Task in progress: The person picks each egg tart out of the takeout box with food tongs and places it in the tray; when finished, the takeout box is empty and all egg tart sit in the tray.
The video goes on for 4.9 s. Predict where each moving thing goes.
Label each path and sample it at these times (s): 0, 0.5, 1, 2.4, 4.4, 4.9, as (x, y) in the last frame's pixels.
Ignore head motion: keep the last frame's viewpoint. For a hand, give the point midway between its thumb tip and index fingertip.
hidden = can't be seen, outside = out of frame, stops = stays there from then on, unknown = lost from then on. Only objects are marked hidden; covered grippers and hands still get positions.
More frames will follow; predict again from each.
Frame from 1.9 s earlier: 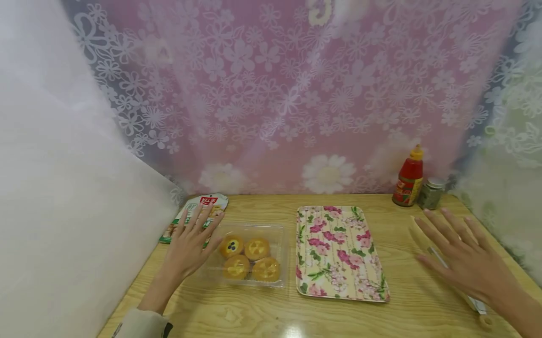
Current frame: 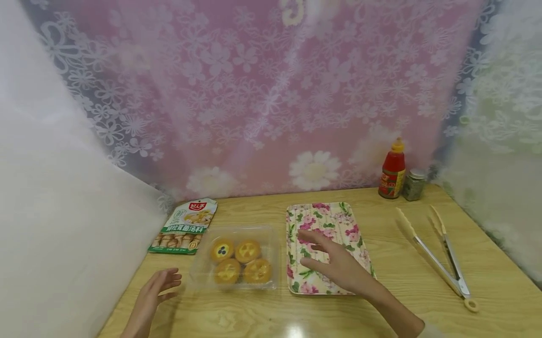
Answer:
left hand: (178, 265) (190, 277) (198, 281) (201, 285) unknown
right hand: (305, 243) (262, 256) (231, 273) (203, 297) (192, 301) (192, 298)

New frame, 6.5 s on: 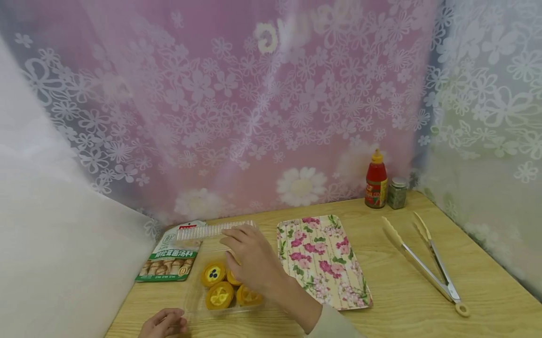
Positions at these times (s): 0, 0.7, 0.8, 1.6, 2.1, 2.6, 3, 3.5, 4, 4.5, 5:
left hand: (192, 309) (192, 310) (192, 310) (193, 308) (193, 308) (193, 308) (192, 306) (193, 298) (192, 287) (197, 283) (198, 281)
right hand: (228, 247) (245, 229) (244, 227) (254, 221) (260, 232) (262, 241) (263, 243) (267, 243) (298, 242) (345, 240) (401, 233)

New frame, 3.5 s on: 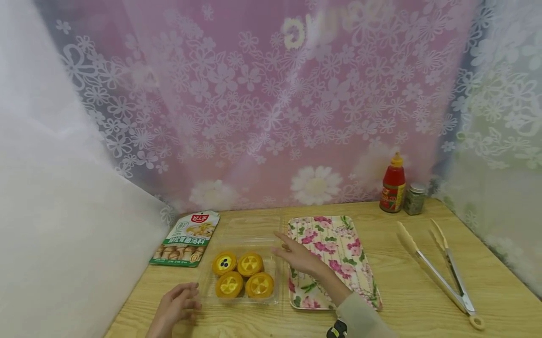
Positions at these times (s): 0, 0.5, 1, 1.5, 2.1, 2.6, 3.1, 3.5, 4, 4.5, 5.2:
metal food tongs with cream tips: (441, 269) (441, 269) (441, 269) (441, 269) (441, 267) (440, 266) (437, 264) (429, 260) (410, 255) (375, 259) (327, 255)
left hand: (203, 284) (203, 274) (207, 271) stops
right hand: (278, 238) (309, 240) (357, 241) (416, 240) (450, 251) (445, 258) (442, 259) (431, 254) (409, 251) (375, 253) (326, 249)

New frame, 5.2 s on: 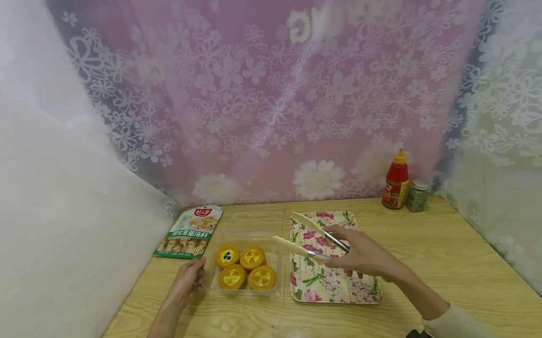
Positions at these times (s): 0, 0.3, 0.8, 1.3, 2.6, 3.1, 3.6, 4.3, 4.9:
metal food tongs with cream tips: (329, 250) (311, 252) (291, 262) (281, 261) (275, 260) (276, 258) (278, 254) (287, 250) (305, 233)
egg tart with yellow fruit pieces: (252, 257) (252, 257) (252, 257) (252, 257) (251, 255) (252, 255) (252, 251) (254, 246) (269, 224)
right hand: (328, 244) (312, 248) (291, 260) (281, 262) (280, 269) (281, 266) (280, 260) (289, 249) (311, 230)

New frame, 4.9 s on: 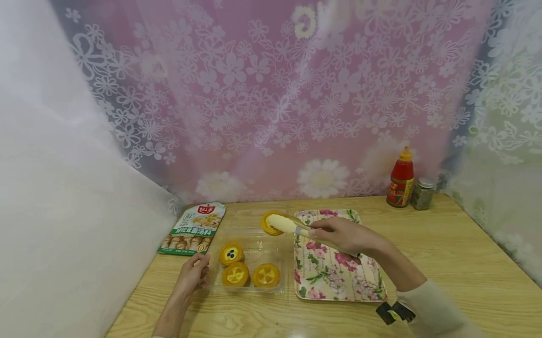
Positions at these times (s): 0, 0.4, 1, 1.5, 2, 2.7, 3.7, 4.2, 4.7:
metal food tongs with cream tips: (310, 232) (325, 220) (348, 227) (347, 229) (346, 229) (343, 221) (307, 246) (300, 251) (297, 263)
egg tart with yellow fruit pieces: (274, 223) (290, 211) (315, 219) stops
right hand: (316, 229) (333, 218) (351, 226) (349, 228) (348, 229) (349, 219) (311, 244) (301, 251) (296, 263)

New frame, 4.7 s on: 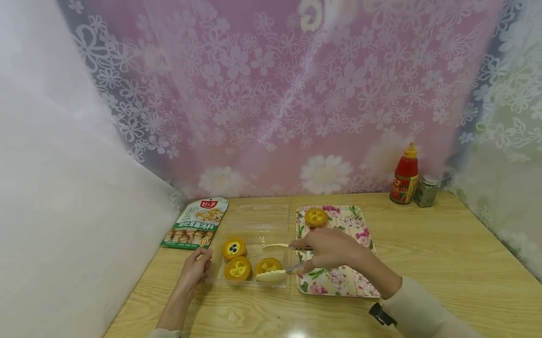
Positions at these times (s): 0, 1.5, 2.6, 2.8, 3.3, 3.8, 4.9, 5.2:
metal food tongs with cream tips: (300, 259) (291, 252) (290, 254) (290, 251) (289, 255) (292, 252) (316, 239) (332, 233)
egg tart with yellow fruit pieces: (269, 269) (266, 256) (266, 252) (266, 254) (266, 255) (266, 250) (283, 226) (297, 218)
right hand: (299, 258) (291, 256) (292, 254) (292, 253) (291, 257) (291, 253) (317, 237) (332, 230)

